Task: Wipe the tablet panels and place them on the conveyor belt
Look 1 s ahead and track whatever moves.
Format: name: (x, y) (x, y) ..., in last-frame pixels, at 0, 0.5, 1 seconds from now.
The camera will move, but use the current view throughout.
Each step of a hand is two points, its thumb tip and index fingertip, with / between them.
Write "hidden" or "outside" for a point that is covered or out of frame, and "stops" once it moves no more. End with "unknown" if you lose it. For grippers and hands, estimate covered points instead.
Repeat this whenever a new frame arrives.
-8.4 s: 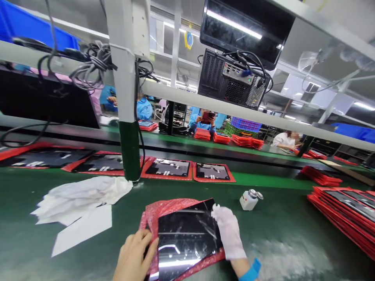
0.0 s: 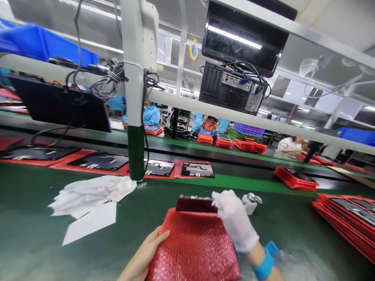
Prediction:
black tablet panel: (196, 205) (188, 246) (191, 246)
red bubble-wrap sleeve: (193, 246) (174, 217) (175, 215)
left hand: (171, 228)/(174, 226) (178, 237)/(174, 221) (177, 239)/(173, 223)

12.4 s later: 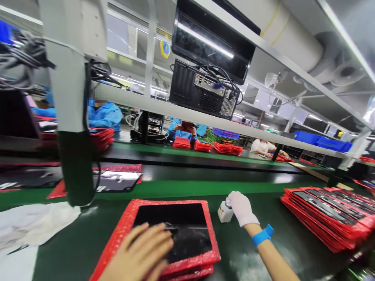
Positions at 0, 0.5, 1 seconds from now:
small white wiping cloth: (230, 201) (178, 203) hidden
left hand: (148, 244)/(158, 226) (134, 219)/(134, 211) (136, 217)/(134, 209)
right hand: (232, 199)/(231, 202) (178, 208)/(174, 212) (195, 236)/(191, 240)

